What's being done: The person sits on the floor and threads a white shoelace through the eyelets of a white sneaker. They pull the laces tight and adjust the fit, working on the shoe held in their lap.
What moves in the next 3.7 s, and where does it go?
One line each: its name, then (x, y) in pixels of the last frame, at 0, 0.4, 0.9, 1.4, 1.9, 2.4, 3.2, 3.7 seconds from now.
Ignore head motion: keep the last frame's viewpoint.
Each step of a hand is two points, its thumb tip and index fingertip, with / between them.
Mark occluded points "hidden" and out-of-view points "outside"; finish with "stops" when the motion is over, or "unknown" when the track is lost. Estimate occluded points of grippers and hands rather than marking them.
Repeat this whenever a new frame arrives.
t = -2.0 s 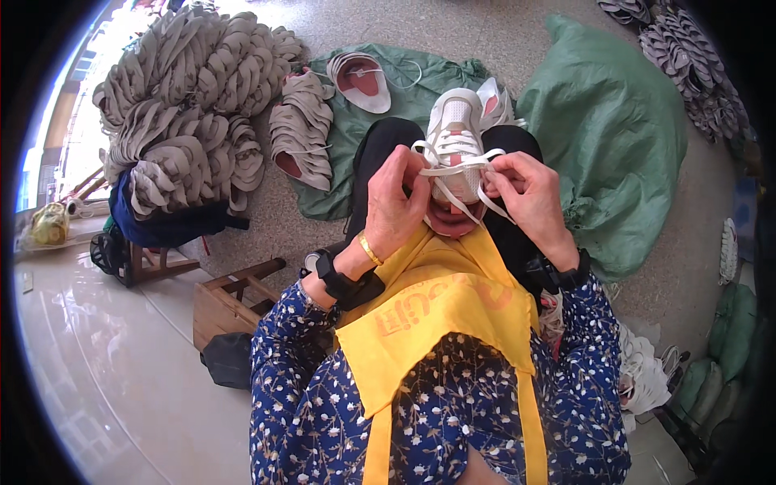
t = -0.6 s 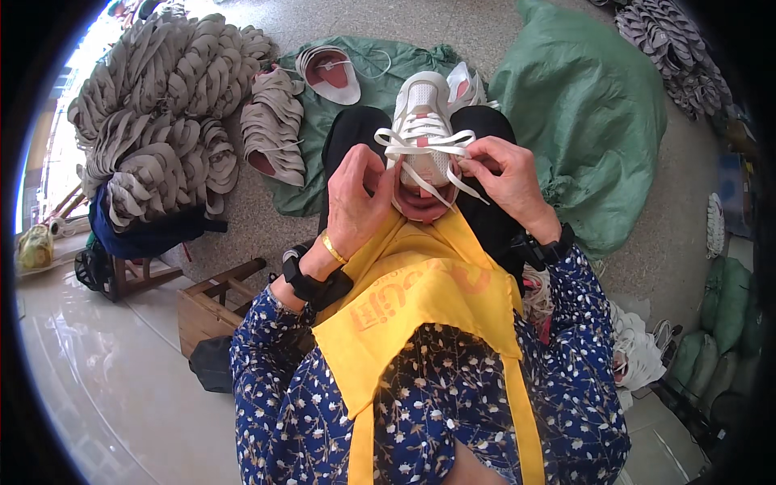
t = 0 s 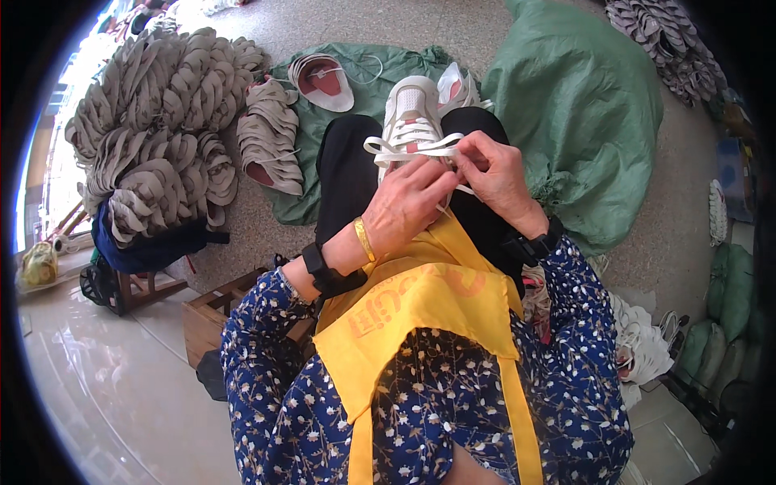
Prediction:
white and pink sneaker upper: (413, 136) (413, 138) (415, 147) (411, 145) (412, 138) (408, 138) (370, 128) (318, 50)
white and pink sneaker upper: hidden hidden hidden hidden hidden hidden (427, 138) (427, 159)
white shoelace: (413, 152) (415, 147) (415, 152) (412, 152) (417, 147) (405, 132) (334, 96) (257, 2)
left hand: (441, 203)/(449, 187) (424, 185)/(425, 166) (408, 182)/(400, 179) (416, 225)/(415, 209) (424, 227)/(432, 212) (406, 218)/(412, 203) (371, 213)/(341, 151) (337, 113)/(283, 62)
right hand: (455, 152)/(463, 153) (462, 152)/(471, 150) (457, 158)/(466, 157) (448, 169)/(457, 156) (450, 164)/(452, 151) (436, 152)/(444, 145) (446, 199)/(434, 191) (466, 212)/(476, 183)

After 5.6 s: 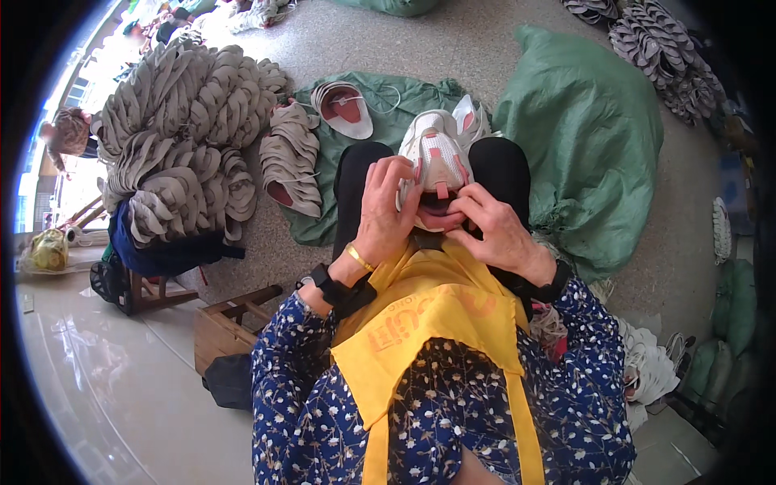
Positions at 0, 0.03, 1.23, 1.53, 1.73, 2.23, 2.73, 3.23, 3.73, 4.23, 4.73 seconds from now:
white and pink sneaker upper: (436, 167) (436, 169) (436, 177) (435, 174) (432, 177) (428, 172) (415, 162) (402, 169) stops
white shoelace: hidden hidden hidden (540, 282) (539, 282) (533, 269) (523, 244) (496, 189) (517, 183) (523, 184) (470, 205)
left hand: (416, 193)/(410, 178) (416, 193)/(411, 177) (407, 203)/(400, 197) (409, 201)/(403, 194) (405, 203)/(401, 198) (406, 207)/(402, 194) (443, 184)/(434, 163) (465, 188)/(460, 210) (432, 178)/(430, 203) (442, 186)/(439, 203) (469, 215)/(457, 210)
right hand: (456, 234)/(455, 214) (456, 234)/(456, 213) (547, 282)/(549, 279) (534, 282)/(538, 280) (533, 280)/(535, 280) (550, 265)/(552, 271) (552, 163)/(548, 169) (527, 179)/(532, 186) (593, 179)/(593, 184) (592, 182)/(596, 184) (471, 208)/(466, 200)

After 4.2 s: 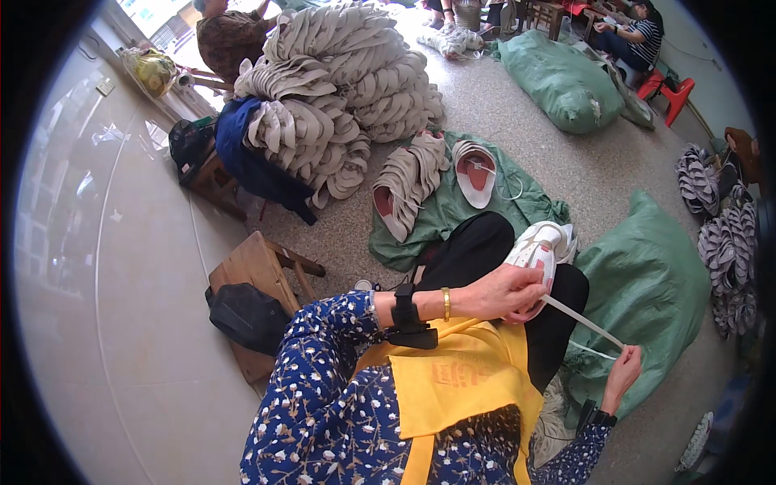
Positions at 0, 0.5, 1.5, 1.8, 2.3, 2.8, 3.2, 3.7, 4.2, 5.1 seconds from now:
white and pink sneaker upper: (533, 261) (533, 261) (541, 272) (539, 273) (536, 275) (535, 277) (533, 278) (532, 279) stops
white shoelace: (582, 320) (549, 314) (533, 302) (531, 306) (548, 286) (549, 270) (548, 267) (544, 265) (535, 263) (537, 260)
left hand: (543, 290)/(531, 300) (544, 320)/(538, 312) (512, 276)/(513, 264) (507, 282)/(510, 270) (529, 264)/(519, 255) (536, 263)/(525, 253) (536, 261)/(526, 255) (537, 262)/(527, 255) (527, 264)/(526, 255) (525, 258)/(526, 250)
right hand: (625, 346)/(627, 349) (548, 317)/(548, 309) (537, 302)/(541, 299) (533, 306)/(537, 303) (549, 289)/(552, 291) (553, 274)/(555, 276) (553, 271)/(555, 271) (547, 263)/(552, 263) (543, 266)/(548, 267) (546, 264)/(553, 262)

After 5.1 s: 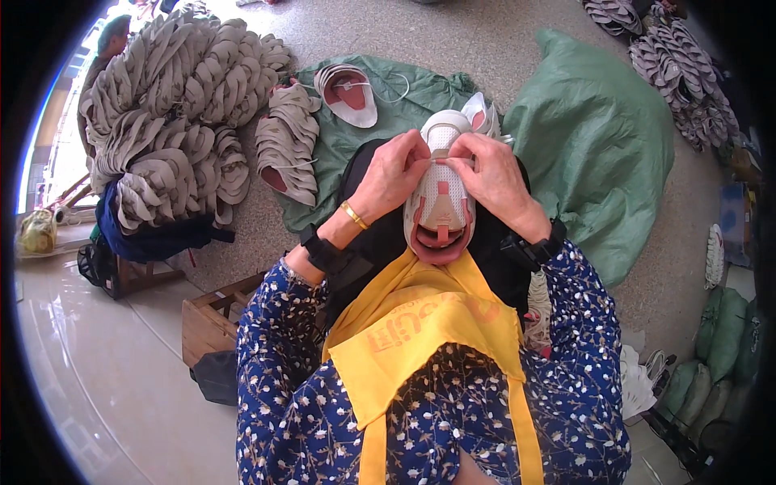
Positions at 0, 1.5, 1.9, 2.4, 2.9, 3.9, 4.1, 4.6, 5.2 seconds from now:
left hand: (425, 164)/(421, 155) (381, 161)/(380, 158) (270, 169)/(268, 167) (166, 217)/(165, 218) (164, 227)/(162, 231) (152, 220)/(150, 223) (152, 209)/(150, 212) (339, 245)/(335, 249) (409, 165)/(402, 160)
right hand: (452, 160)/(460, 153) (494, 177)/(496, 175) (549, 199)/(547, 196) (613, 223)/(610, 216) (638, 243)/(635, 238) (652, 239)/(647, 243) (657, 224)/(652, 229) (539, 230)/(528, 228) (480, 156)/(475, 145)

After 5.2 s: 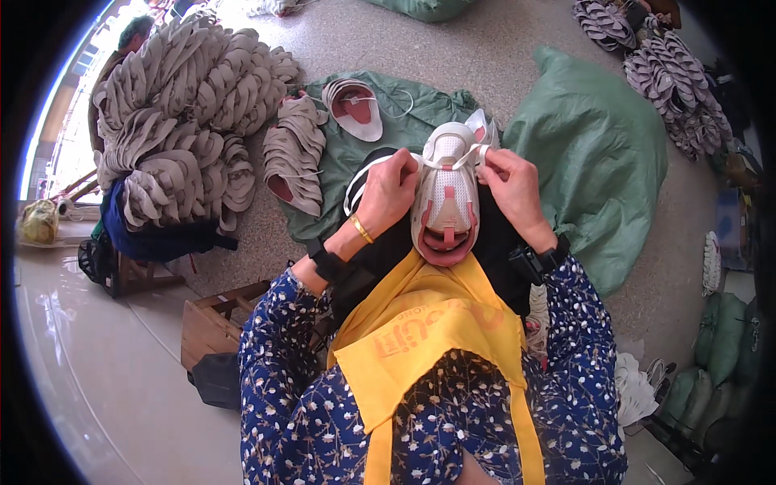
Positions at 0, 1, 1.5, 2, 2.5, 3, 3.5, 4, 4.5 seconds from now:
left hand: (415, 173)/(408, 169) (427, 157)/(425, 159) (426, 165)/(418, 164) (444, 174)/(439, 170) (430, 168)/(422, 165) (430, 167)/(418, 164) (427, 169)/(420, 157) (423, 165)/(416, 163) (450, 178)/(423, 160)
right hand: (482, 166)/(478, 155) (465, 164)/(467, 157) (466, 165)/(466, 157) (470, 165)/(474, 156) (467, 164)/(477, 163) (465, 165)/(475, 164) (462, 162)/(468, 160) (454, 169)/(466, 165) (466, 175)/(464, 155)

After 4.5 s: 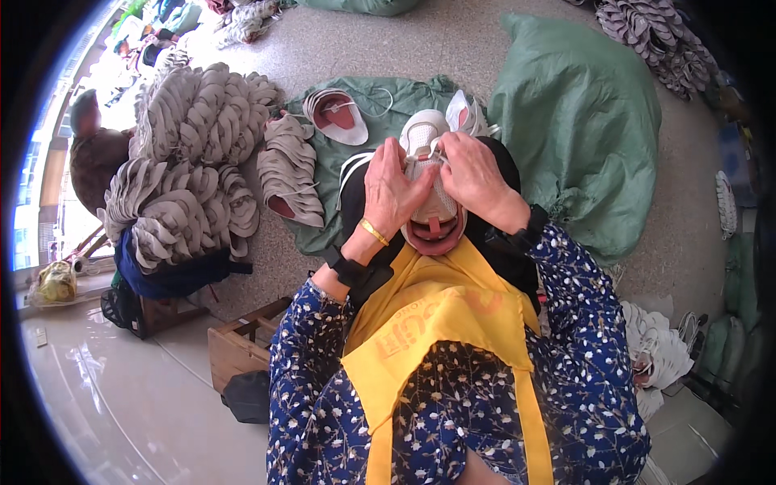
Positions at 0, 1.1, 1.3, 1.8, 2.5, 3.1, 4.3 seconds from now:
white and pink sneaker upper: (430, 184) (432, 186) (432, 185) (432, 185) (432, 184) (429, 183) (435, 209)
white shoelace: (423, 158) (419, 160) (419, 159) (419, 160) (416, 163) (412, 160) (448, 126)
left hand: (432, 169)/(402, 158) (428, 168)/(402, 158) (422, 177)/(403, 162) (408, 178)/(400, 160) (408, 169)/(404, 160) (406, 165)/(400, 160) (443, 138)/(441, 138)
right hand: (448, 163)/(442, 144) (441, 163)/(439, 161) (443, 164)/(441, 161) (432, 171)/(434, 166) (420, 168)/(424, 165) (418, 164)/(424, 164) (460, 88)/(453, 82)

